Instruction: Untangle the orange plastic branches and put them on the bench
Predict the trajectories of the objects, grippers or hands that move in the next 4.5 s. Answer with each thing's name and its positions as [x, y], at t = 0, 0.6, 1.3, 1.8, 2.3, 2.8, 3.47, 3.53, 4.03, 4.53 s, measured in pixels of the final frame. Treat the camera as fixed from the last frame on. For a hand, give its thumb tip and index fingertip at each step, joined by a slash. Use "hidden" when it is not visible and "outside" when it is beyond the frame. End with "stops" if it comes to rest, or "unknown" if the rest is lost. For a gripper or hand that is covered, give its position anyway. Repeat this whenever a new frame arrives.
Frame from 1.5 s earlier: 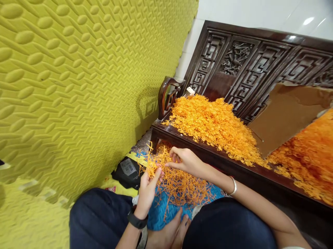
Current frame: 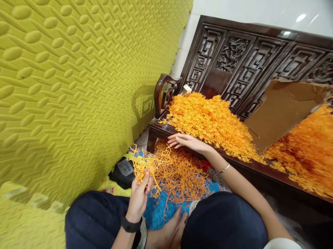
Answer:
small bunch of orange plastic branches: [145, 168] [150, 169] [154, 174] [149, 187] [153, 170] [155, 170] [152, 171] [154, 170] [162, 176] [143, 195]
left hand: [150, 172]/[151, 178] [155, 174]/[156, 176] [154, 178]/[156, 182] [157, 186]/[158, 192] [155, 171]/[161, 176] [158, 171]/[164, 176] [153, 171]/[159, 177] [153, 172]/[158, 180] [164, 184]/[164, 195] [150, 195]/[149, 205]
right hand: [175, 138]/[169, 139] [168, 149]/[162, 147] [177, 140]/[179, 142] [211, 115]/[214, 111] [182, 126]/[181, 124] [160, 163]/[162, 154] [172, 145]/[173, 148] [176, 140]/[177, 142] [191, 131]/[193, 133] [269, 122]/[270, 124]

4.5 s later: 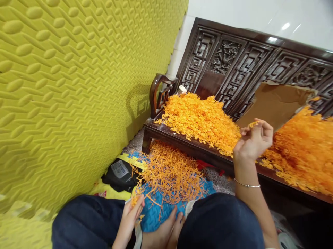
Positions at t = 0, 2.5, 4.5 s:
small bunch of orange plastic branches: [138, 197] [154, 175] hidden
left hand: [145, 197]/[144, 207] [158, 192]/[159, 186] unknown

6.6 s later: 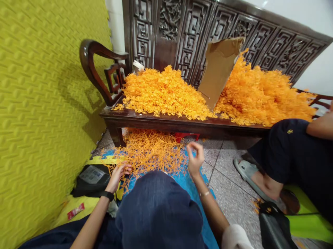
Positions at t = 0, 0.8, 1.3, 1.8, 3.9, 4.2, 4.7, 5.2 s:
small bunch of orange plastic branches: hidden [115, 159] [105, 159] [101, 157] [99, 157] [99, 156] [87, 159] [89, 156]
large tangle of orange plastic stems: [152, 151] [152, 151] [150, 153] [150, 153] [136, 146] [136, 175] stops
right hand: [189, 146]/[191, 142] [150, 162]/[147, 155] [155, 152]/[152, 151] [154, 166]/[150, 150] [156, 137]/[160, 128] [155, 148]/[153, 144] [162, 130]/[162, 129] [145, 165]/[142, 161]

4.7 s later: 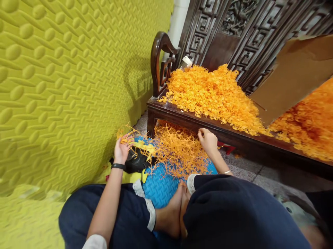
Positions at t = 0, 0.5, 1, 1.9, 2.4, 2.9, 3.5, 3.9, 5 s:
small bunch of orange plastic branches: [128, 138] [130, 136] [136, 138] [141, 130] [155, 131] [164, 139] [168, 141] [172, 147] [155, 135]
left hand: [122, 137]/[128, 135] [125, 136]/[131, 134] [132, 139]/[139, 130] [146, 147]/[152, 124] [160, 143]/[166, 126] [164, 142]/[173, 138] [167, 157]/[171, 154] [167, 158]/[164, 168] [143, 132]/[153, 137]
right hand: [199, 132]/[198, 130] [173, 161]/[170, 156] [193, 116]/[187, 117] [154, 144]/[151, 135] [160, 149]/[160, 144] [169, 147]/[171, 148] [176, 155]/[176, 157] [182, 155]/[188, 158] [197, 93]/[199, 78]

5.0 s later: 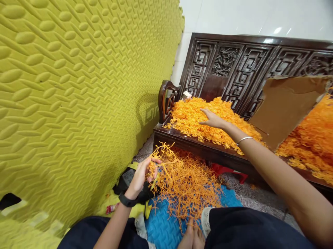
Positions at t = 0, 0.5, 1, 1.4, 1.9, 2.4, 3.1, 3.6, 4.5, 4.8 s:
small bunch of orange plastic branches: [162, 160] [164, 163] [165, 162] [162, 162] [164, 165] [175, 176] [159, 154] [161, 151] [159, 161] [169, 159]
left hand: [152, 158]/[160, 162] [156, 159]/[165, 164] [158, 160]/[166, 165] [156, 158]/[164, 164] [165, 169]/[169, 185] [171, 185]/[168, 201] [152, 157]/[161, 152] [152, 158]/[159, 149] [154, 161]/[158, 170] [159, 165]/[159, 173]
right hand: [199, 121]/[199, 108] [203, 121]/[202, 111] [206, 121]/[204, 113] [192, 113]/[191, 115] [167, 169]/[174, 169] [206, 158]/[211, 164] [208, 116]/[207, 115] [184, 115]/[181, 111] [189, 123]/[185, 123] [194, 119]/[189, 119]

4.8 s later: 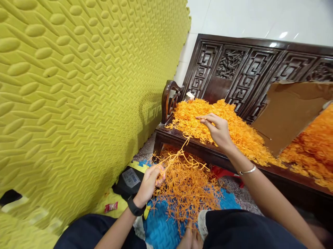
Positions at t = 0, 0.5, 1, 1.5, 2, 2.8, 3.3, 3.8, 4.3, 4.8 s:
small bunch of orange plastic branches: [172, 160] [166, 156] [157, 151] [160, 155] [155, 151] [168, 170] [176, 178] [169, 180] [166, 175] [164, 176]
left hand: [162, 166]/[162, 174] [158, 162]/[165, 167] [152, 157]/[159, 149] [153, 159]/[162, 151] [153, 158]/[159, 148] [170, 171]/[178, 180] [173, 178]/[167, 198] [178, 174]/[175, 176] [172, 170]/[170, 177] [164, 164]/[160, 170]
right hand: [200, 120]/[194, 121] [246, 94]/[253, 85] [172, 148]/[172, 147] [194, 125]/[196, 126] [180, 138]/[178, 139] [187, 167]/[187, 168] [200, 174]/[198, 176] [180, 178]/[183, 178] [174, 186]/[179, 187] [173, 194]/[172, 199]

